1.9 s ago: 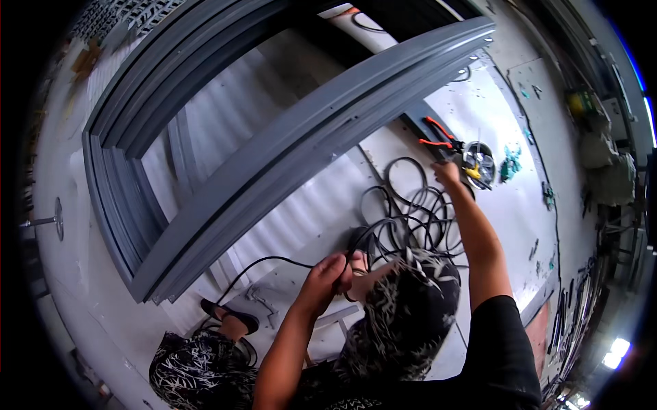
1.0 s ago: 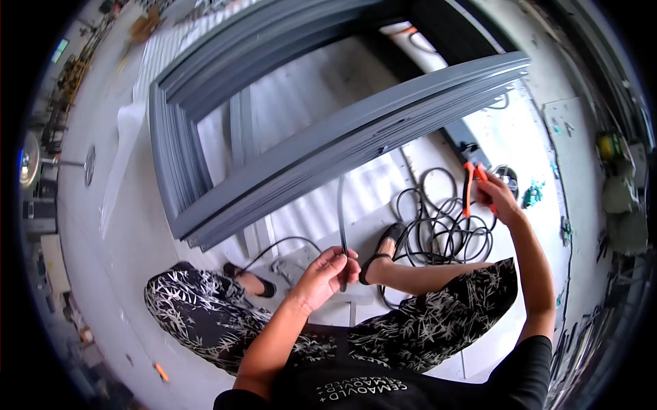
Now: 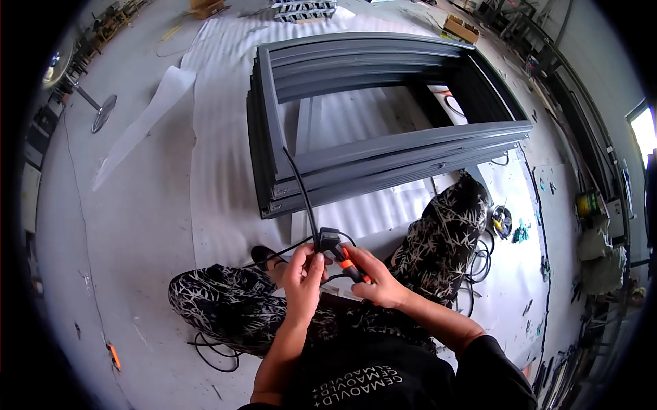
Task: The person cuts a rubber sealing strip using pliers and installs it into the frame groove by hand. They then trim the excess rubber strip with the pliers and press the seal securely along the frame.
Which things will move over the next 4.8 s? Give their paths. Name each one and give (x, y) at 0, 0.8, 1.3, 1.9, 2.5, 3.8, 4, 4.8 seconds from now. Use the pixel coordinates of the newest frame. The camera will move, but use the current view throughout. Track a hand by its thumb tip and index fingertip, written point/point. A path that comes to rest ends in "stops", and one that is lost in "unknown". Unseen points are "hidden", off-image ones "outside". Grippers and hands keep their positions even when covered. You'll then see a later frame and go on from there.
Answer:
orange-handled pliers: (342, 256) (352, 267) (342, 266) (333, 263) (343, 259) (310, 230) stops
black rubber sealing strip: (315, 236) (338, 245) (324, 243) (310, 242) (289, 236) (266, 221) (279, 236) (273, 235)
gray aluminum window frame: (400, 143) (400, 143) (400, 143) (400, 143) (400, 143) (386, 163) (394, 160) (388, 163)
left hand: (320, 254)/(320, 247) (323, 264)/(324, 251) (311, 258)/(313, 241) (302, 257)/(302, 245) (290, 240)/(290, 238) (268, 209)/(267, 208) (275, 218)/(273, 216) (269, 222)/(268, 222)
right hand: (355, 286)/(343, 241) (368, 288)/(352, 255) (357, 284)/(344, 255) (344, 278)/(336, 255) (343, 271)/(349, 267) (304, 177)/(323, 177) (308, 167)/(324, 176) (324, 235)/(324, 225)

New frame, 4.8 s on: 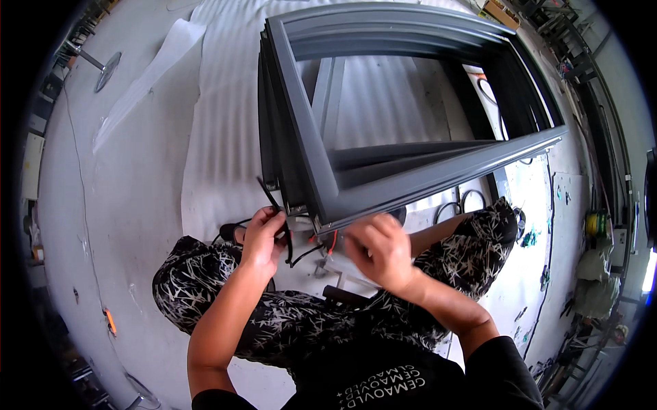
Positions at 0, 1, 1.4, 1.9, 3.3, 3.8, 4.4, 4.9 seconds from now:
black rubber sealing strip: (285, 228) (321, 247) (324, 247) (323, 249) (340, 260) (337, 262) stops
gray aluminum window frame: (452, 172) (452, 172) (452, 172) (452, 172) (451, 188) (456, 189) stops
left hand: (282, 212)/(281, 211) (311, 216)/(304, 214) (310, 215)/(303, 214) (309, 216)/(303, 216) (324, 229)/(328, 232) (311, 197)/(319, 205) (306, 199)/(316, 203) (313, 218)/(314, 221)
right hand: (349, 242)/(352, 232) (329, 266)/(329, 264) (333, 265)/(333, 263) (330, 266)/(327, 267) (350, 268)/(346, 268) (345, 274)/(342, 274) stops

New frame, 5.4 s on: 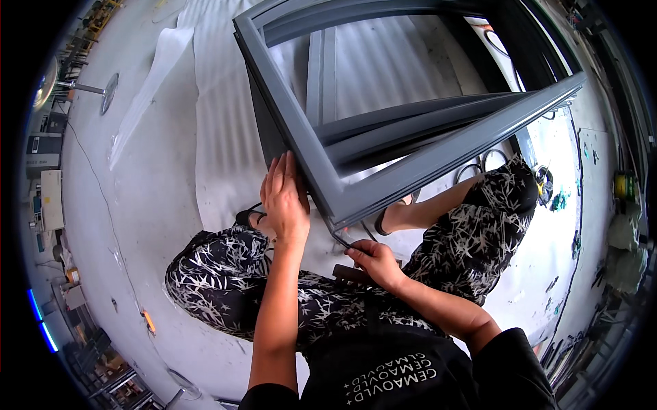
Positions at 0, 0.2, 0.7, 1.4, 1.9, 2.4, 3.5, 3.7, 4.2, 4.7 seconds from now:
black rubber sealing strip: (339, 240) (339, 242) (338, 243) (352, 231) (348, 215) stops
left hand: (295, 179)/(291, 156) (296, 178)/(292, 156) (292, 170)/(287, 150) (295, 192)/(289, 185) (328, 212)/(334, 214) (338, 220)/(344, 221) (338, 221)/(343, 219) (337, 221)/(343, 219) (345, 219)/(346, 215) (338, 219)/(339, 217)
right hand: (348, 251)/(347, 249) (346, 253)/(345, 254) (345, 254)/(345, 253) (366, 238)/(369, 228) (368, 219)/(364, 213) (376, 224)/(364, 215) (377, 224)/(367, 215) (376, 224)/(364, 215) (378, 224)/(364, 216) (367, 225)/(366, 221)

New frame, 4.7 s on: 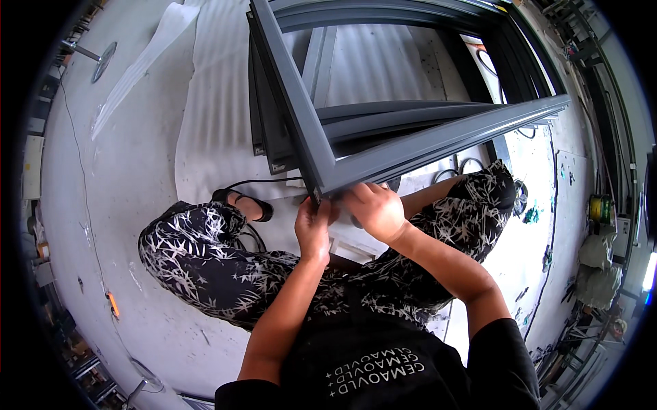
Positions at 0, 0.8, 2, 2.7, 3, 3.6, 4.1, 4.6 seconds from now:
black rubber sealing strip: (337, 194) (376, 156) (353, 97) (358, 102) (362, 104) (369, 105) (380, 101) (384, 102)
gray aluminum window frame: (452, 134) (399, 128) (357, 81) (357, 82) (363, 83) (379, 79) (389, 78) (390, 80)
left hand: (325, 200)/(325, 198) (266, 180)/(267, 181) (215, 113)/(218, 117) (238, 109)/(237, 114) (251, 107)/(248, 111) (272, 103)/(253, 105) (280, 107)/(255, 113) (288, 99)/(295, 100)
right hand: (353, 207)/(353, 203) (454, 148)/(451, 128) (447, 101)/(446, 93) (439, 113)/(438, 106) stops

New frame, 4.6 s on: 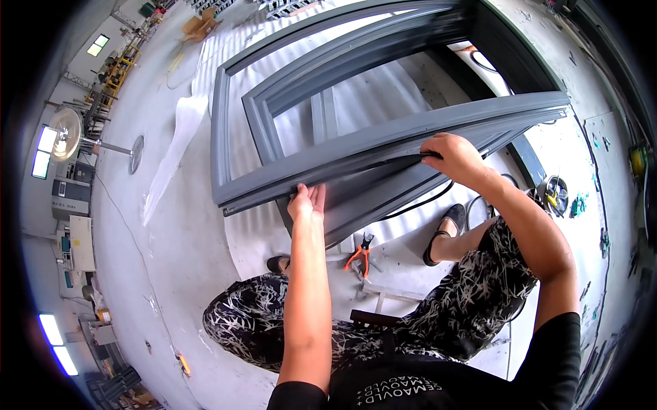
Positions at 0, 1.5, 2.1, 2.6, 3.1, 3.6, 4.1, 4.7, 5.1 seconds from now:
black rubber sealing strip: (380, 163) (427, 147) (405, 180) (434, 176) (441, 184) (443, 185) (443, 190) (446, 202) (449, 199)
gray aluminum window frame: (380, 138) (402, 147) (371, 155) (376, 156) (382, 157) (390, 160) (394, 158) (403, 158) (407, 159)
left hand: (299, 183)/(306, 181) (306, 181)/(305, 181) (288, 157)/(298, 155) (276, 157)/(287, 156) (299, 159)/(303, 160) (314, 161)/(317, 165) (322, 161)/(323, 164) (343, 165)/(343, 171) (357, 167)/(354, 171)
right hand: (428, 163)/(428, 153) (486, 127)/(494, 126) (475, 207)/(470, 189) (532, 187)/(531, 173) (530, 193)/(529, 186) (528, 199)/(528, 193) (527, 200)/(526, 193) (521, 209)/(522, 202) (521, 205)/(522, 199)

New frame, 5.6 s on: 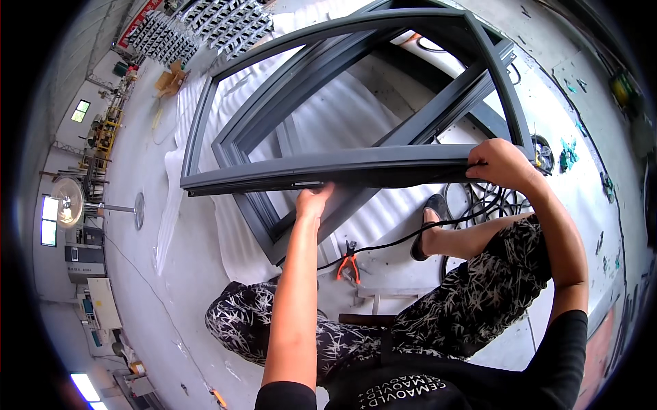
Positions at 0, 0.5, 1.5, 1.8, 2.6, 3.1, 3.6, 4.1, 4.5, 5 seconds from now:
black rubber sealing strip: (411, 182) (433, 165) (359, 181) (340, 203) (400, 265) (408, 268) (369, 267) (374, 264) (372, 262) (365, 265)
gray aluminum window frame: (351, 162) (349, 162) (297, 160) (282, 167) (294, 168) (293, 165) (283, 175) (281, 178) (282, 175) (285, 180)
left hand: (333, 182)/(328, 180) (299, 186)/(300, 193) (268, 161)/(276, 166) (265, 169)/(273, 171) (267, 168)/(273, 170) (274, 173)/(281, 174) (274, 181)/(282, 184) (286, 189)/(293, 191) (293, 193)/(296, 197) (307, 201)/(304, 202)
right hand: (474, 173)/(476, 167) (472, 157)/(473, 140) (380, 183)/(387, 169) (348, 209)/(344, 187) (421, 297)/(425, 279) (431, 281)/(430, 272) (418, 296)/(416, 287) (417, 296)/(416, 286) (416, 292)/(416, 283) (415, 285)/(415, 277)

